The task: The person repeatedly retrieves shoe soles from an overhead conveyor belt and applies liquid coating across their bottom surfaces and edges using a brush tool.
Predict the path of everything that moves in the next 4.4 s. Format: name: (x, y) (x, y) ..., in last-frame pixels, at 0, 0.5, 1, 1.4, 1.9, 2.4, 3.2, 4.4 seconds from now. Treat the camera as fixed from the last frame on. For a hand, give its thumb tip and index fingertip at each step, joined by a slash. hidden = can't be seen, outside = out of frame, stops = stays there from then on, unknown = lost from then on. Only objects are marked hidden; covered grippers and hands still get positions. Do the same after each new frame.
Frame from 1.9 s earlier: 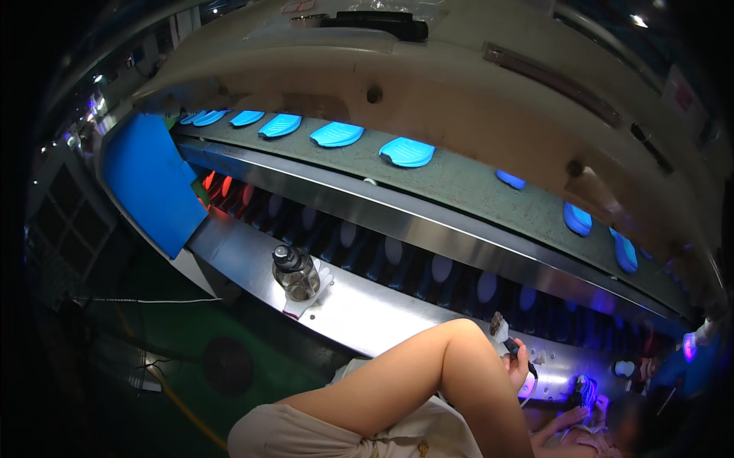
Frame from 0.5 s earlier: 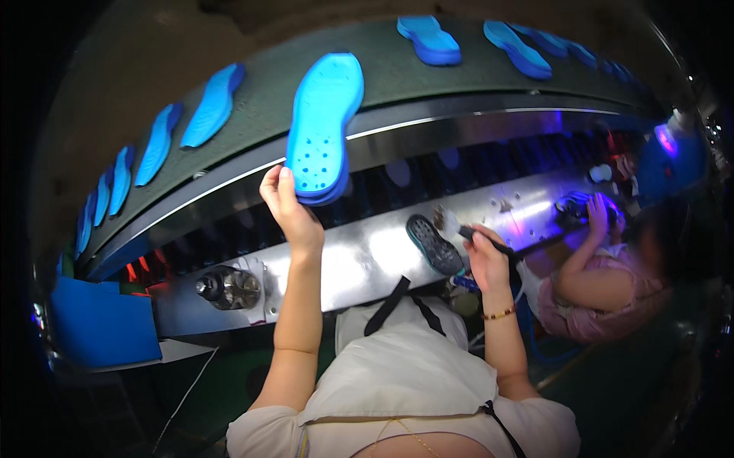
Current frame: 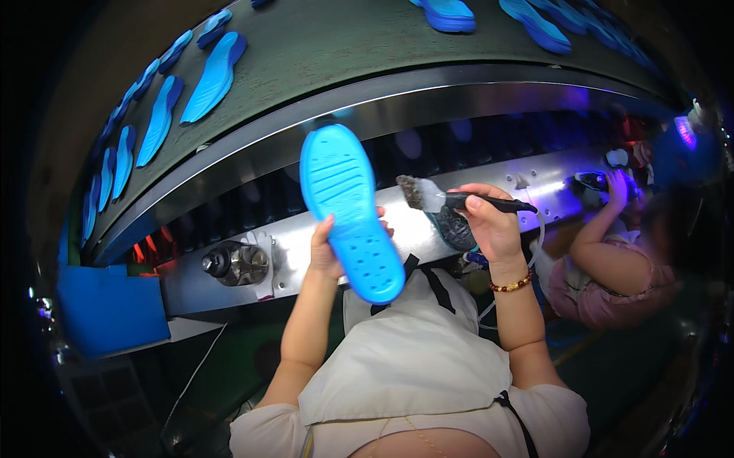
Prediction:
black-handled coating brush with hose: (459, 200) (405, 224) (418, 219) (432, 249) (437, 261) (441, 229) (456, 271) (423, 290)
blue shoe sole: (350, 213) (384, 217) (386, 227) (363, 204) (321, 184) (335, 161) (423, 234) (354, 211)
left hand: (321, 215)/(371, 198) (335, 206)/(384, 188) (325, 207)/(394, 189) (302, 200)/(384, 179) (257, 197)/(338, 148) (272, 171)/(349, 130) (391, 223)/(412, 225) (302, 197)/(358, 176)
right hand: (471, 198)/(461, 183) (387, 220)/(387, 209) (406, 229)/(396, 213) (422, 262)/(410, 251) (432, 272)/(424, 260) (447, 235)/(438, 220) (453, 284)/(440, 277) (413, 290)/(409, 284)

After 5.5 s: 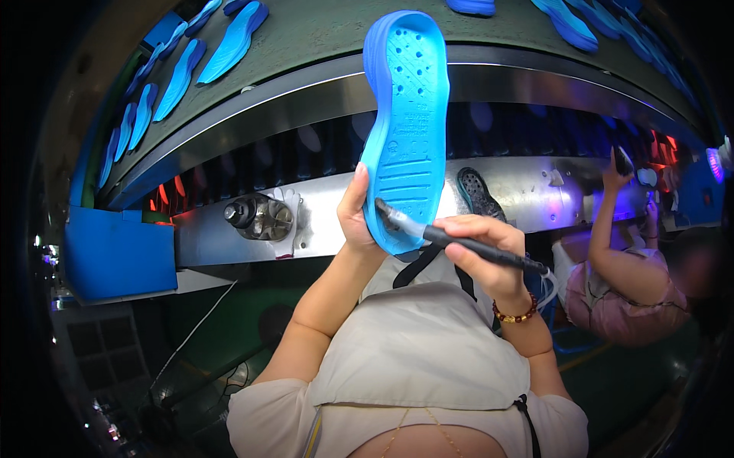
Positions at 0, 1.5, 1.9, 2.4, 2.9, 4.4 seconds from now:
black-handled coating brush with hose: (456, 243) (500, 219) (485, 195) (503, 219) (512, 210) (504, 173)
blue shoe sole: (406, 133) (447, 200) (448, 181) (419, 121) (315, 4) (315, 4)
blue shoe sole: (471, 6) (471, 6) (471, 6) (471, 6) (471, 6) (444, 184)
left hand: (348, 164)/(407, 142) (429, 178)/(442, 191) (406, 171)/(436, 176) (335, 132)/(375, 123) (434, 11)/outside (381, 156)/(466, 164)
right hand: (450, 250)/(447, 231) (494, 234)/(485, 220) (482, 200)/(473, 193) (519, 224)/(504, 202) (513, 217)/(510, 195) (509, 176)/(501, 159)

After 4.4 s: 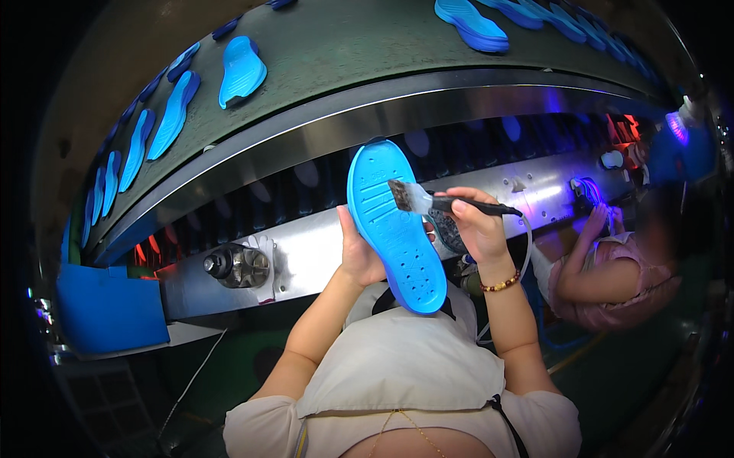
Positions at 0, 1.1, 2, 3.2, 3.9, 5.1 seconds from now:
black-handled coating brush with hose: (452, 204) (443, 213) (447, 245) (472, 263) (480, 255) (453, 268)
blue shoe sole: (393, 227) (386, 216) (339, 177) (427, 233) (390, 220) (347, 188)
left hand: (332, 207)/(415, 200) (323, 197)/(390, 182) (268, 185)/(353, 149) (390, 216)/(411, 225) (305, 188)/(353, 196) (275, 175)/(338, 144)
right hand: (458, 206)/(447, 190) (430, 222)/(428, 207) (442, 265)/(438, 249) (467, 277)/(455, 269) (473, 269)/(467, 253) (446, 278)/(440, 264)

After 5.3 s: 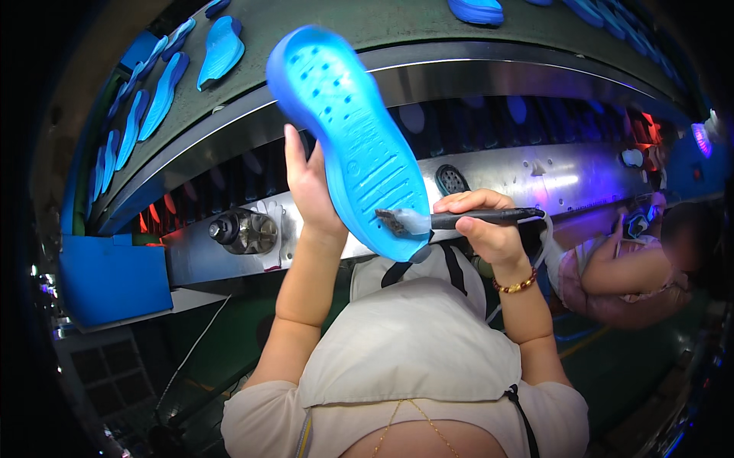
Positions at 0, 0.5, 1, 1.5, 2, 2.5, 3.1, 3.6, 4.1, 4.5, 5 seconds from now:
black-handled coating brush with hose: (456, 220) (447, 247) (462, 273) (475, 257) (486, 228) (472, 230) (503, 209) (527, 210) (514, 177) (454, 150) (477, 164)
blue shoe sole: (352, 143) (376, 118) (410, 125) (448, 218) (436, 205) (414, 167) (301, 14) stops
blue shoe sole: (476, 9) (476, 9) (476, 9) (476, 9) (476, 9) (476, 9) (476, 9) (465, 37) (421, 168) (430, 181) (432, 182)
left hand: (282, 138)/(352, 109) (335, 146)/(376, 127) (354, 133)/(399, 132) (422, 195)/(434, 206) (396, 191)/(418, 198) (349, 169)/(382, 168) (447, 6)/outside (365, 60)/(361, 51) (374, 179)/(422, 172) (376, 166)/(437, 166) (367, 164)/(444, 169)
right hand: (453, 227)/(448, 211) (440, 248)/(436, 233) (441, 286)/(437, 274) (468, 267)/(459, 261) (477, 250)/(464, 232) (471, 223)/(465, 208) (499, 213)/(500, 198) (525, 212)/(522, 198) (520, 181)/(513, 165) (444, 151)/(441, 139) (460, 178)/(456, 164)

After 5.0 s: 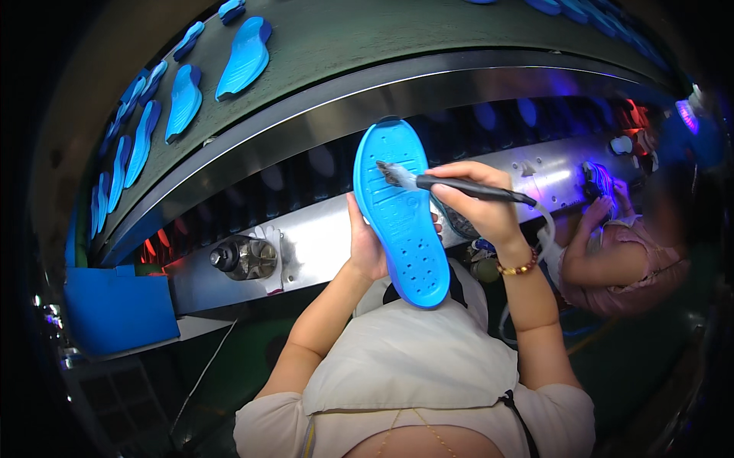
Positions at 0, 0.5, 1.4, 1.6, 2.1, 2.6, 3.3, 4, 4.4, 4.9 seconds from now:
black-handled coating brush with hose: (450, 185) (457, 225) (451, 239) (454, 237) (486, 231) (482, 237) (459, 199) (459, 242) (454, 215) (461, 221)
blue shoe sole: (400, 213) (375, 178) (406, 137) (440, 161) (427, 213) (396, 200) (389, 191) (351, 154) (399, 136) (399, 122)
left hand: (343, 193)/(421, 189) (312, 182)/(400, 160) (346, 177)/(388, 156) (377, 176)/(410, 167) (398, 188)/(415, 204) (331, 160)/(370, 175) (316, 162)/(386, 140) (271, 139)/(338, 105) (349, 160)/(394, 134) (352, 144)/(387, 131)
right hand: (433, 202)/(428, 187) (445, 237)/(438, 220) (447, 249)/(438, 232) (447, 253)/(439, 240) (472, 247)/(460, 235) (478, 250)/(469, 236) (444, 221)/(441, 208) (456, 252)/(450, 238) (460, 224)/(454, 209) (455, 240)/(451, 224)

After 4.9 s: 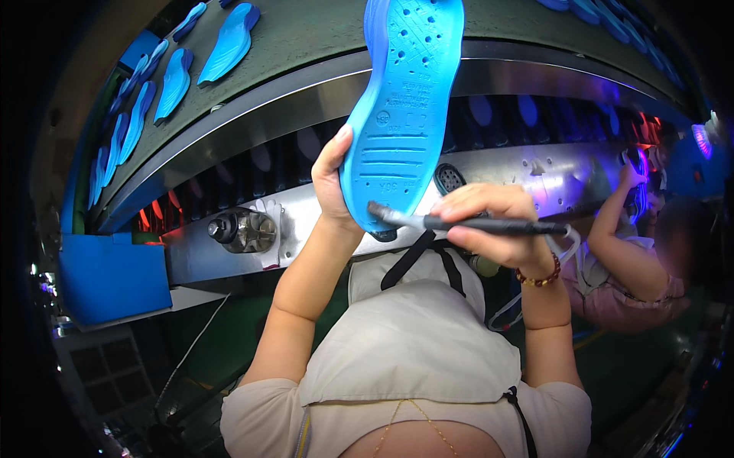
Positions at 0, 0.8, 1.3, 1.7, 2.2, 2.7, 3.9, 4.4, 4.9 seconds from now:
black-handled coating brush with hose: (461, 224) (502, 223) (500, 172) (489, 223) (523, 217) (530, 230) (454, 196) (483, 197) (491, 206)
blue shoe sole: (404, 109) (437, 205) (430, 180) (419, 137) (314, 8) stops
blue shoe sole: hidden hidden hidden outside outside (449, 2) (423, 177) (439, 184) (413, 143)
left hand: (351, 129)/(390, 117) (424, 180)/(438, 190) (394, 166)/(424, 174) (340, 133)/(376, 129) outside (452, 23)/(433, 23) (381, 156)/(437, 159) (382, 155)/(452, 157) (347, 140)/(435, 124)
right hand: (452, 243)/(449, 226) (490, 242)/(478, 231) (493, 174)/(485, 165) (497, 221)/(485, 212) (526, 217)/(519, 207) (527, 232)/(527, 220) (444, 197)/(443, 183) (473, 199)/(467, 184) (486, 219)/(483, 204)

